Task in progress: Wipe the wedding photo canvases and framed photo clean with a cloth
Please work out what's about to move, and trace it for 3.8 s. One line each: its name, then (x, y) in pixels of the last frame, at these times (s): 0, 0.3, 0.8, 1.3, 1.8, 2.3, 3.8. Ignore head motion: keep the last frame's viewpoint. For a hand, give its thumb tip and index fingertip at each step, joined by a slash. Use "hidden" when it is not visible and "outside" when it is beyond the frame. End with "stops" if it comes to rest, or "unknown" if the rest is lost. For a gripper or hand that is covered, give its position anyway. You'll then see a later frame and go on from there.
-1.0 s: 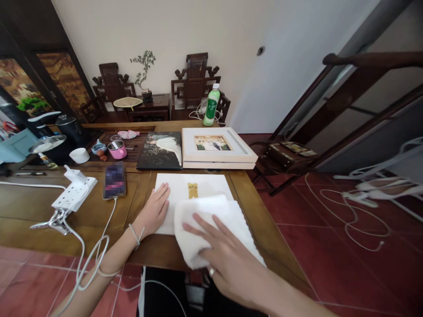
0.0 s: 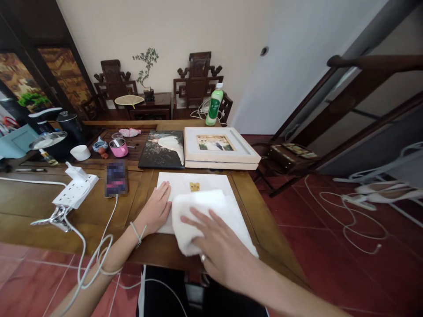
white cloth: (208, 220) (204, 191) (198, 229) (192, 179) (197, 178) (239, 212) (232, 205)
left hand: (171, 202)/(174, 187) (172, 199)/(173, 186) (169, 197)/(170, 180) (172, 203)/(176, 188) (172, 204)/(177, 190) (172, 203)/(175, 189) (171, 200)/(175, 187)
right hand: (207, 255)/(188, 249) (191, 211)/(180, 204) (190, 268)/(175, 257) (193, 190)/(187, 194) (198, 175)/(195, 180) (250, 241)/(239, 246) (244, 231)/(233, 235)

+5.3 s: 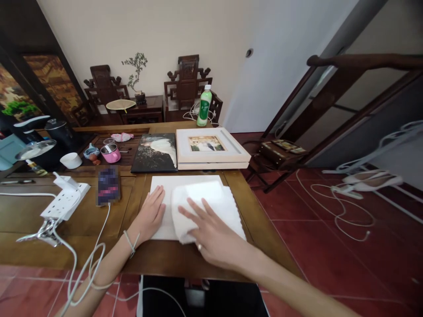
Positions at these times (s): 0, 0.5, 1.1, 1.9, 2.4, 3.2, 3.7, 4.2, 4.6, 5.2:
white cloth: (205, 210) (199, 196) (202, 239) (190, 226) (186, 181) (225, 185) (237, 229) (218, 181) (250, 254) (217, 178)
right hand: (205, 244)/(187, 241) (194, 221)/(180, 218) (208, 280)/(190, 280) (199, 261)/(180, 271) (186, 196)/(177, 198) (229, 206)/(217, 207) (259, 263)/(242, 270) (218, 203)/(208, 204) (269, 288)/(259, 302) (218, 194)/(211, 198)

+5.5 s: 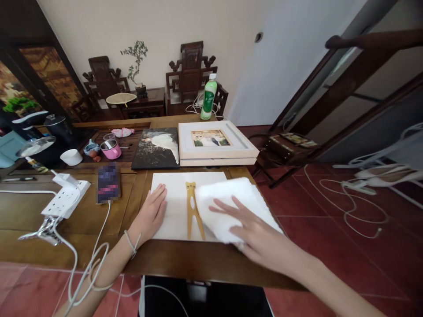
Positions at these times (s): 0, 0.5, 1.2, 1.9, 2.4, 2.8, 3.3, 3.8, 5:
white cloth: (235, 208) (235, 211) (217, 244) (194, 192) (206, 203) (192, 210) (198, 193) (177, 176) (224, 184)
left hand: (166, 203)/(170, 190) (165, 202)/(169, 190) (165, 203)/(169, 191) (164, 203)/(168, 191) (165, 204)/(169, 191) (158, 199)/(161, 181) (165, 204)/(171, 194) (165, 205)/(171, 192) (166, 204)/(169, 190)
right hand: (239, 237)/(232, 244) (247, 241)/(237, 248) (229, 282)/(207, 285) (197, 221)/(180, 217) (216, 232)/(198, 231) (183, 240)/(168, 242) (205, 214)/(191, 216) (171, 184)/(168, 190) (232, 209)/(220, 210)

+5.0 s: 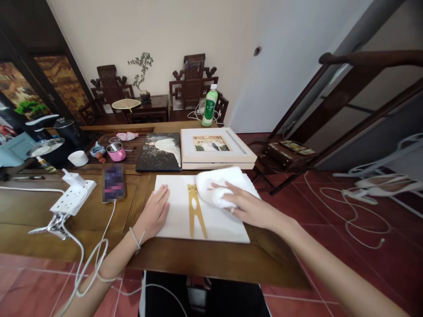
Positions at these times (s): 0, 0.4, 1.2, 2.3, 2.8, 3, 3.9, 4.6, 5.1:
white cloth: (225, 186) (232, 203) (221, 177) (211, 183) (219, 245) (213, 219) (203, 218) (188, 210) (199, 191)
right hand: (232, 209)/(220, 210) (238, 229)/(226, 233) (220, 194)/(210, 196) (200, 198)/(190, 197) (225, 286)/(206, 283) (215, 248)/(196, 243) (218, 252)/(197, 254) (184, 246)/(172, 242) (204, 214)/(190, 214)

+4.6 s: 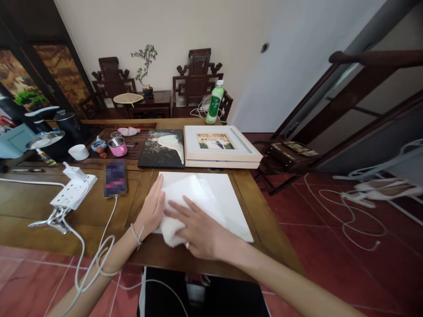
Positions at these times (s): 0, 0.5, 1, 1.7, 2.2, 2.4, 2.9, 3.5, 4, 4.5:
white cloth: (192, 208) (204, 189) (183, 173) (248, 225) (228, 177) (229, 181) (247, 235) (214, 198) (210, 195) (193, 223)
left hand: (164, 192)/(164, 175) (173, 201)/(176, 187) (172, 202)/(177, 187) (172, 201)/(175, 186) (171, 200)/(175, 187) (171, 201)/(175, 188) (171, 201)/(175, 188) (171, 201)/(176, 188) (171, 202)/(176, 189) (166, 193)/(169, 178)
right hand: (187, 243)/(175, 239) (209, 212)/(194, 211) (178, 184)/(173, 187) (266, 253)/(251, 256) (227, 193)/(220, 196) (228, 200)/(219, 201) (275, 271)/(253, 271) (211, 226)/(195, 222) (210, 218)/(194, 212) (195, 259)/(179, 257)

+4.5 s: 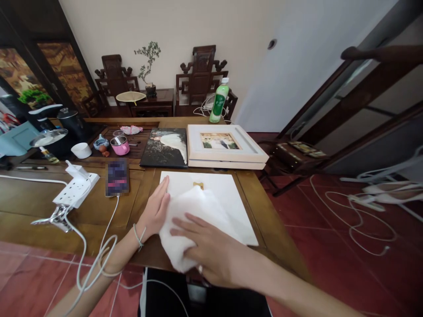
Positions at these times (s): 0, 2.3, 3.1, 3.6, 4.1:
white cloth: (196, 225) (342, 237) (286, 202) (254, 235) (254, 235)
white wedding photo canvas with gold stand: (201, 203) (250, 189) (180, 195) (153, 138) (155, 129)
left hand: (169, 194)/(171, 178) (172, 228)/(163, 207) (134, 227)/(142, 207) (141, 152)/(141, 144) (158, 168)/(158, 165)
right hand: (198, 262)/(181, 259) (266, 219)/(256, 208) (272, 224)/(288, 242) (201, 185)/(185, 167) (177, 136)/(159, 128)

